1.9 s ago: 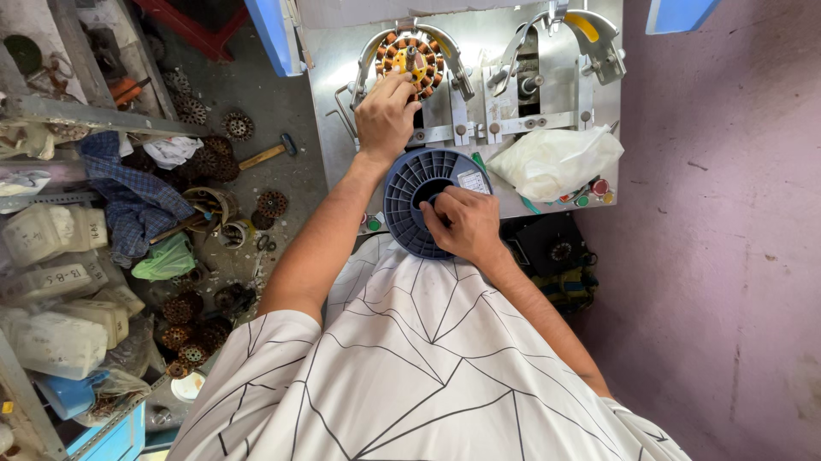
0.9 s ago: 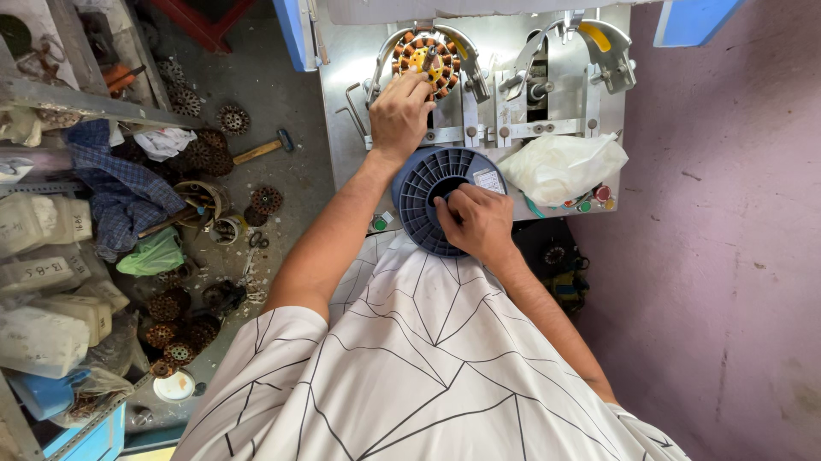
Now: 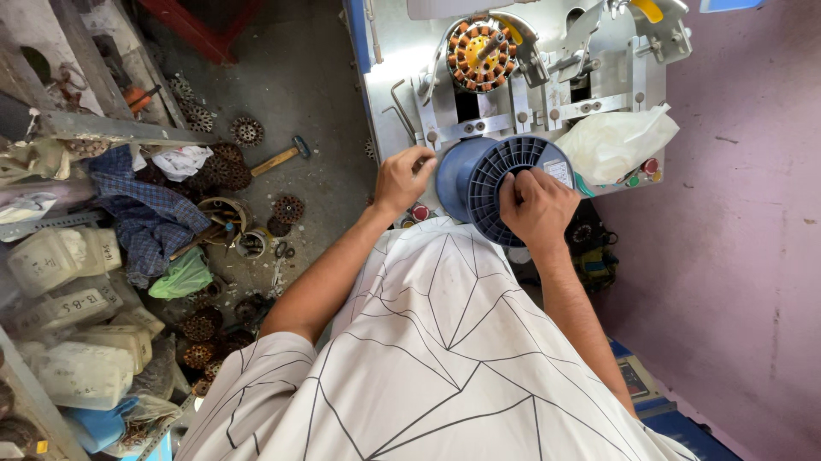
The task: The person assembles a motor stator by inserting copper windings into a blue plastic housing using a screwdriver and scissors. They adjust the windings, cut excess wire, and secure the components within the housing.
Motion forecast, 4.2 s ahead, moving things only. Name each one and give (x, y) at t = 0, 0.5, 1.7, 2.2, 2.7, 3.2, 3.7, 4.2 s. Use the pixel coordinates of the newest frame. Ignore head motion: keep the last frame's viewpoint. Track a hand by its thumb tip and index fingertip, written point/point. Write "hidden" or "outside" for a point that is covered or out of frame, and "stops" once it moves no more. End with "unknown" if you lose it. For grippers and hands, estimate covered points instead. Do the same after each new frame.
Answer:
blue plastic wire spool: (508, 187) (515, 182) (523, 180) (530, 185) (531, 185) (530, 180) stops
green-handled screwdriver: hidden hidden (534, 151) (577, 99) (577, 85) (570, 24) (537, 28) (535, 32)
left hand: (434, 160)/(431, 155) (463, 152)/(458, 159) (484, 152)/(477, 142) (492, 155)/(481, 148) (494, 154)/(485, 151) (492, 150)/(483, 146) (486, 147)/(479, 142) (490, 148)/(478, 141)
right hand: (511, 171)/(523, 201) (512, 167)/(524, 195) (530, 160)/(536, 142) (574, 104)/(582, 93) (572, 92)/(581, 83) (568, 21)/outside (529, 31)/(538, 17) (523, 38)/(530, 23)

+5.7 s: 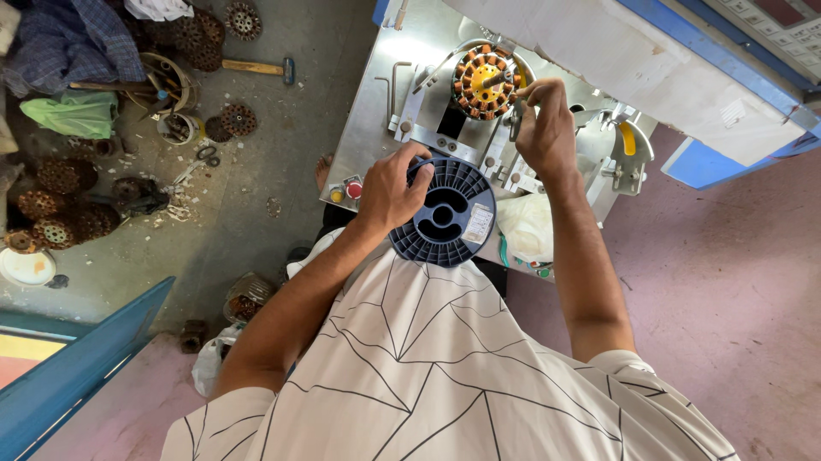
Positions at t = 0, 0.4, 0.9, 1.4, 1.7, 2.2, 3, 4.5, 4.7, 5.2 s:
green-handled screwdriver: (526, 101) (526, 104) (521, 95) (523, 105) (516, 120) (514, 116) (514, 129) (502, 141) (512, 143) (531, 141)
right hand: (522, 100)/(532, 94) (526, 105)/(533, 96) (532, 98)/(530, 91) (529, 107)/(537, 100) (505, 116)/(525, 108) (500, 114)/(522, 106) (497, 121)/(520, 120) (489, 134)/(506, 146) (496, 132)/(515, 139) (514, 132)/(535, 141)

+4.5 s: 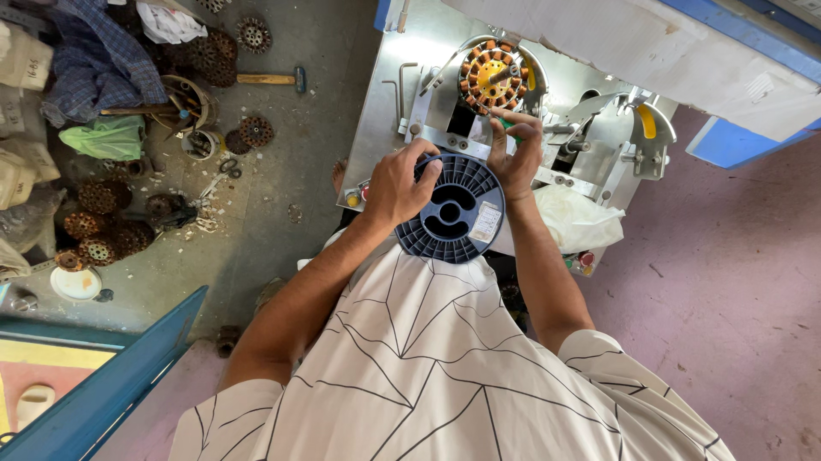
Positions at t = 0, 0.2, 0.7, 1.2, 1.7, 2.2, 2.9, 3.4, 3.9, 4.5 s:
green-handled screwdriver: (505, 124) (516, 126) (534, 122) (522, 116) (508, 108) (503, 102) (532, 215) (514, 217) (517, 211) (507, 206)
left hand: (438, 162)/(434, 158) (437, 162)/(434, 157) (439, 162)/(437, 156) (440, 161)/(438, 154) (441, 160)/(437, 155) (439, 160)/(439, 153) (430, 171)/(432, 167) (432, 174)/(434, 164) (450, 147)/(439, 116) (462, 131)/(466, 106)
right hand: (492, 119)/(510, 129) (499, 117)/(518, 122) (517, 114)/(538, 120) (508, 109)/(521, 113) (489, 99)/(504, 101) (485, 90)/(499, 91) (529, 198)/(535, 192) (500, 202)/(509, 198) (507, 194)/(506, 197) (497, 191)/(497, 196)

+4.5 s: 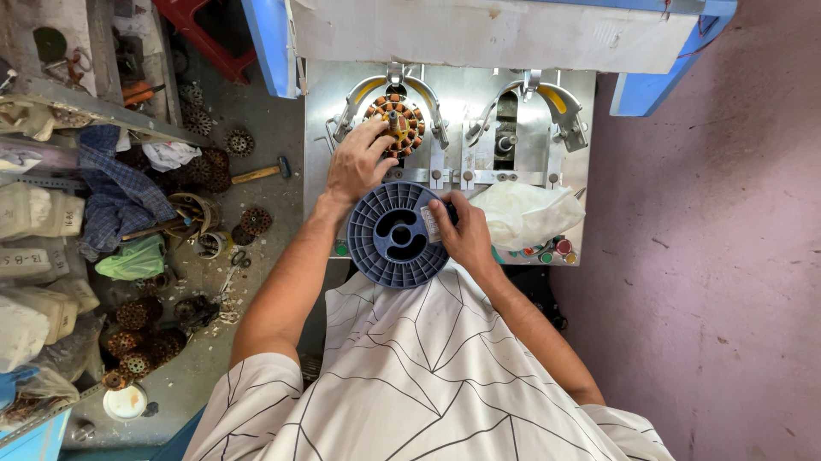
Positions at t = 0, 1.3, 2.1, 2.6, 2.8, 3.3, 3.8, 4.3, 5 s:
green-handled screwdriver: (450, 211) (439, 219) (448, 213) (447, 223) (452, 221) (452, 220) (451, 216) (449, 217) (481, 234)
left hand: (396, 161)/(390, 139) (396, 149)/(384, 128) (334, 222)/(329, 200) (341, 79)/(333, 68) (393, 50)/(397, 47) (328, 115)/(321, 118) (330, 251)/(330, 231) (333, 244)/(321, 229) (395, 192)/(386, 174)
right hand: (433, 200)/(440, 206) (424, 200)/(429, 214) (432, 198)/(437, 213) (433, 203)/(438, 218) (437, 202)/(441, 217) (437, 201)/(442, 215) (435, 197)/(442, 215) (435, 199)/(441, 213) (467, 199)/(471, 230)

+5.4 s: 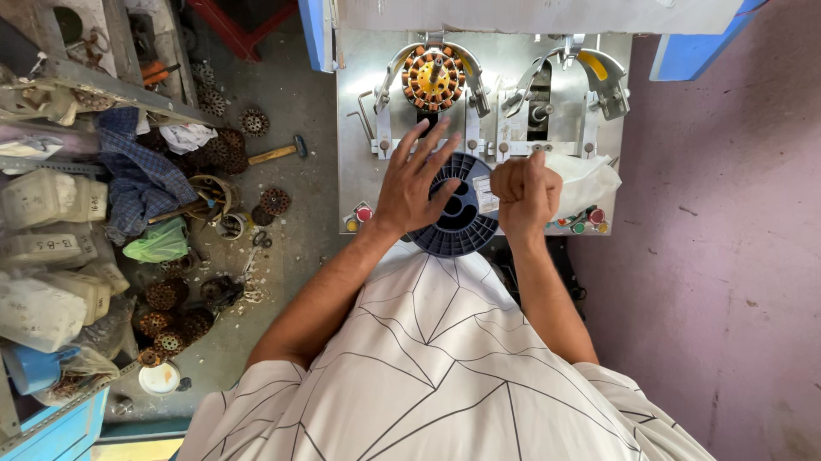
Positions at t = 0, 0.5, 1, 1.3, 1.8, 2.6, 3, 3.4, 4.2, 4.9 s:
left hand: (459, 180)/(459, 140) (465, 196)/(466, 167) (477, 203)/(479, 156) (477, 210)/(476, 163) (481, 212)/(478, 164) (478, 207)/(475, 159) (480, 210)/(465, 131) (479, 208)/(472, 152) (482, 206)/(469, 147) (481, 207)/(465, 141)
right hand: (543, 155)/(525, 197) (583, 179)/(553, 220) (586, 155)/(556, 197) (602, 174)/(563, 215) (566, 141)/(542, 182) (572, 126)/(544, 170) (542, 136)/(519, 174) (588, 149)/(551, 191) (536, 134)/(517, 172) (522, 122)/(512, 162)

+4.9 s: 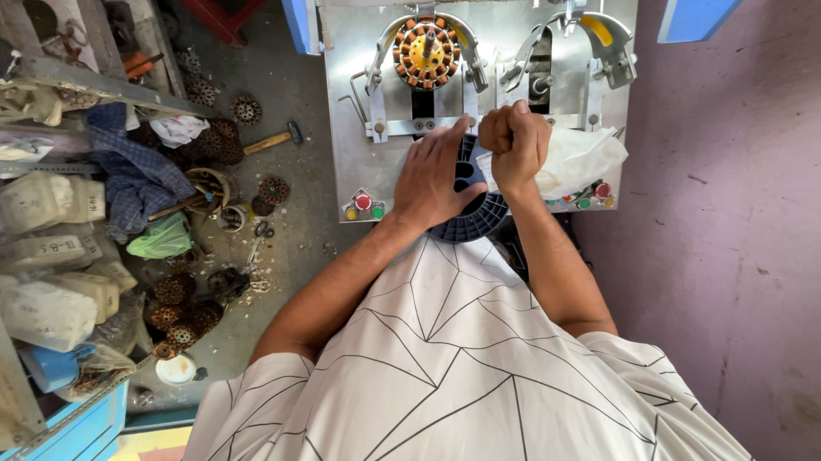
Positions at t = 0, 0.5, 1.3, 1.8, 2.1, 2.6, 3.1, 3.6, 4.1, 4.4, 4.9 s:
blue plastic wire spool: (458, 188) (462, 192) (459, 190) (460, 190) (460, 190) (463, 198) (476, 201) stops
green-handled screwdriver: hidden hidden hidden hidden hidden (453, 189) (470, 179) (483, 188) (483, 196) (572, 230) (596, 229)
flat blue plastic piece with label: (485, 166) (485, 166) (485, 166) (485, 166) (485, 166) (485, 166) (485, 166) (485, 166) (555, 187) (599, 140) (539, 147)
left hand: (481, 193)/(462, 123) (480, 196)/(464, 128) (482, 190)/(471, 134) (481, 189)/(462, 120) (473, 181)/(468, 130) (458, 188)/(468, 137) (394, 215)/(449, 161) (476, 169)/(513, 142) (506, 183)/(524, 180) (528, 171)/(511, 166) (464, 178)/(484, 169)
right hand: (522, 102)/(513, 145) (515, 120)/(505, 162) (577, 127)/(552, 171) (533, 129)/(524, 169) (452, 189)/(468, 202) (413, 216)/(429, 219) (392, 192)/(409, 196) (403, 194)/(429, 204) (402, 218)/(432, 221) (500, 245)/(532, 271) (570, 197)/(579, 200)

